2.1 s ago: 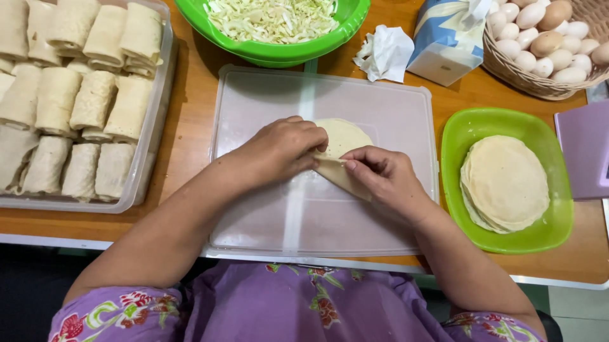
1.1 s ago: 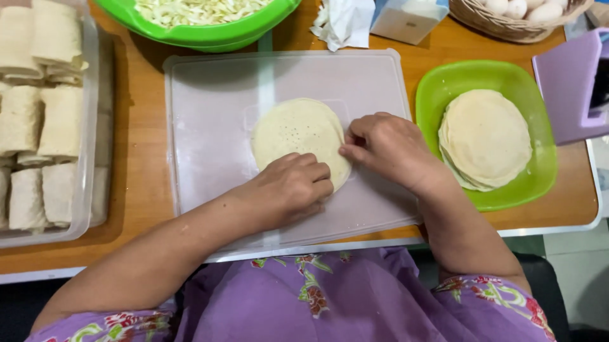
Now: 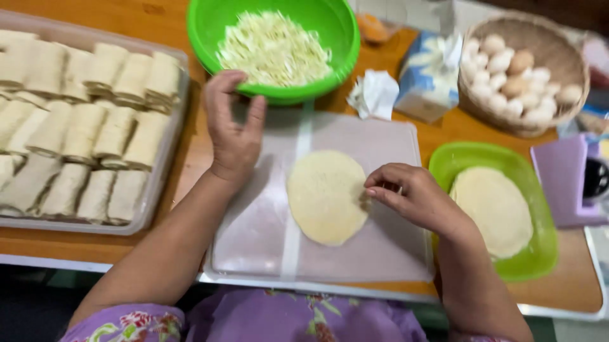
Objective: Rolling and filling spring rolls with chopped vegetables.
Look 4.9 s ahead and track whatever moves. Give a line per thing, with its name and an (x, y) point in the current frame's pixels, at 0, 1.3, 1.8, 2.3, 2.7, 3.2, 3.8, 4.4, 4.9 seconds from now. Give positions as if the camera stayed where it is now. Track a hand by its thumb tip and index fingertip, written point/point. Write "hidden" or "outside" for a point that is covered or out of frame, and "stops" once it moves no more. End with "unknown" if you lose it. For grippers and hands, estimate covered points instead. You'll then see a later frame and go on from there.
pinch of shredded cabbage: hidden (299, 47) (309, 31) (299, 27) (311, 11) (319, 18) (337, 167) (326, 198) (336, 201)
left hand: (261, 98)/(243, 78) (284, 114)/(283, 82) (280, 109)/(284, 79) (278, 109)/(281, 81) (276, 111)/(281, 83) (275, 111)/(281, 83) (271, 114)/(277, 87) (302, 137)/(305, 117) (328, 236)/(337, 187)
right hand: (372, 192)/(372, 186) (291, 51)/(294, 43) (302, 26)/(303, 20) (298, 33)/(298, 23) (310, 18)/(311, 5) (313, 16)/(312, 11) (336, 165)/(329, 161) (329, 212)/(321, 199) (351, 193)/(348, 180)

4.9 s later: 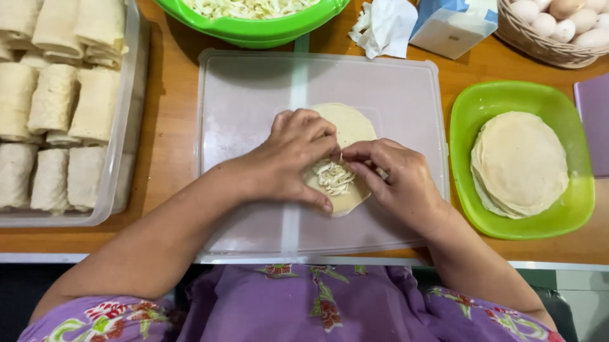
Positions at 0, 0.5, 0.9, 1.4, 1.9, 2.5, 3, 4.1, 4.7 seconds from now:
round spring roll wrapper: (341, 157) (341, 157) (341, 157) (341, 157) (341, 157) (341, 157) (333, 159) (331, 148) (330, 148)
left hand: (325, 217)/(335, 159) (328, 194)/(328, 166) (319, 197)/(320, 171) (320, 198)/(321, 169) (318, 196)/(319, 167) (319, 186)/(324, 169) (320, 182)/(317, 168) (324, 180)/(325, 163) (325, 165)/(331, 154)
right hand: (352, 167)/(348, 152) (342, 196)/(343, 172) (338, 187)/(339, 169) (334, 195)/(336, 171) (351, 178)/(350, 169) (347, 181)/(346, 167) (347, 181)/(351, 174) (341, 169)/(344, 163) (343, 163)/(346, 159)

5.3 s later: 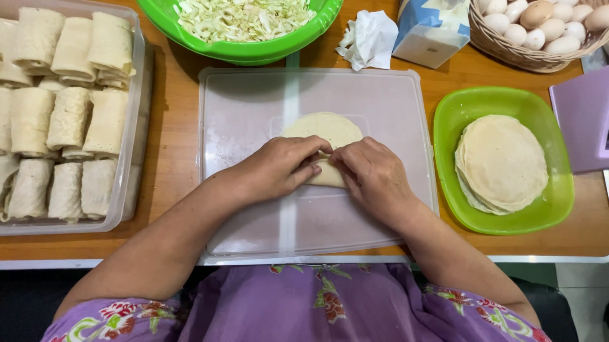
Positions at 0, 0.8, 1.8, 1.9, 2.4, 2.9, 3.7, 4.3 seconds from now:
round spring roll wrapper: (324, 149) (326, 149) (316, 150) (316, 147) (318, 145) (334, 148) (341, 146) (313, 150)
left hand: (320, 171)/(328, 151) (318, 166)/(326, 161) (323, 191)/(339, 182) (322, 193)/(338, 182) (345, 182)/(345, 163) (348, 159)/(341, 131) (328, 148)/(341, 129) (324, 213)/(340, 199)
right hand: (337, 164)/(338, 160) (339, 166)/(337, 159) (357, 195)/(356, 186) (356, 193)/(357, 185) (352, 189)/(359, 187) (340, 189)/(341, 184) (334, 202)/(328, 189) (342, 184)/(334, 153)

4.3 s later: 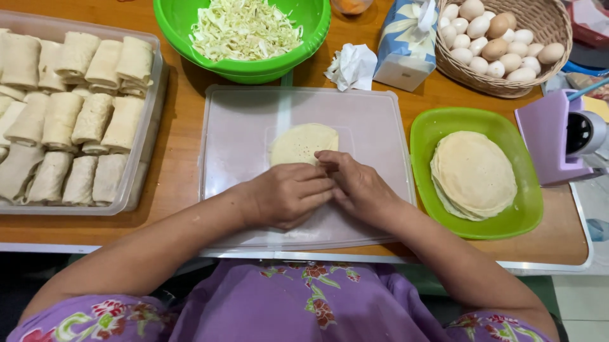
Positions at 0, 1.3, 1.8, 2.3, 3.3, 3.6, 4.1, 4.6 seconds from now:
left hand: (316, 206)/(330, 192) (319, 203)/(330, 180) (317, 204)/(328, 182) (316, 204)/(327, 184) (316, 210)/(326, 187) (318, 211)/(325, 191) (312, 205)/(322, 188) (306, 180)/(309, 175)
right hand: (333, 184)/(325, 154) (330, 139)/(329, 134) (363, 197)/(360, 189) (343, 170)/(342, 163) (298, 51)/(299, 40) outside (292, 51)/(288, 51) (322, 184)/(319, 176)

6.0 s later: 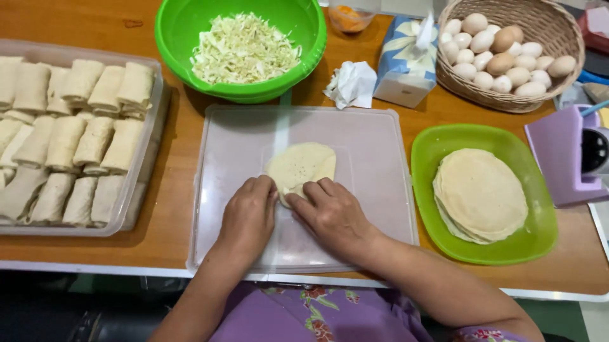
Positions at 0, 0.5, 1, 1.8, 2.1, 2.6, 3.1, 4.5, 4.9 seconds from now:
left hand: (274, 193)/(271, 193) (283, 192)/(283, 184) (290, 194)/(289, 186) (281, 201)/(295, 184) (287, 198)/(297, 186) (294, 208)/(308, 185) (304, 209)/(316, 192) (296, 219)/(294, 186) (296, 196)/(300, 185)
right hand: (297, 212)/(290, 197) (293, 213)/(290, 194) (304, 200)/(297, 175) (321, 191)/(306, 165) (310, 193)/(308, 172) (314, 193)/(312, 169) (319, 194)/(310, 163) (318, 193)/(317, 186) (312, 200)/(308, 189)

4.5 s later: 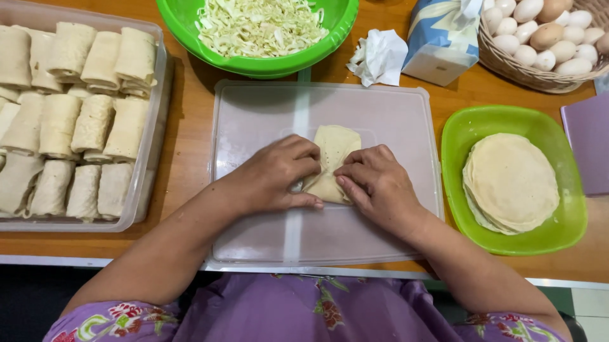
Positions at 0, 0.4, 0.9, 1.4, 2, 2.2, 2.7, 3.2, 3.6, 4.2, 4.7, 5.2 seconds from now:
left hand: (318, 209)/(316, 172) (318, 184)/(321, 171) (328, 183)/(332, 165) (335, 188)/(339, 170) (325, 186)/(327, 177) (327, 194)/(327, 183) (326, 193)/(330, 182) (330, 205)/(347, 184) (332, 211)/(341, 190) (331, 216)/(340, 190) (331, 220)/(338, 193) (332, 218)/(335, 195)
right hand: (342, 181)/(340, 173) (335, 188)/(331, 176) (350, 174)/(346, 162) (343, 181)/(344, 165) (342, 177)/(344, 160) (343, 177)/(346, 162) (346, 172)/(348, 161) (336, 148)/(343, 138) (325, 146)/(331, 124) (334, 145)/(336, 131) (348, 150)/(331, 143) (356, 177)/(341, 160)

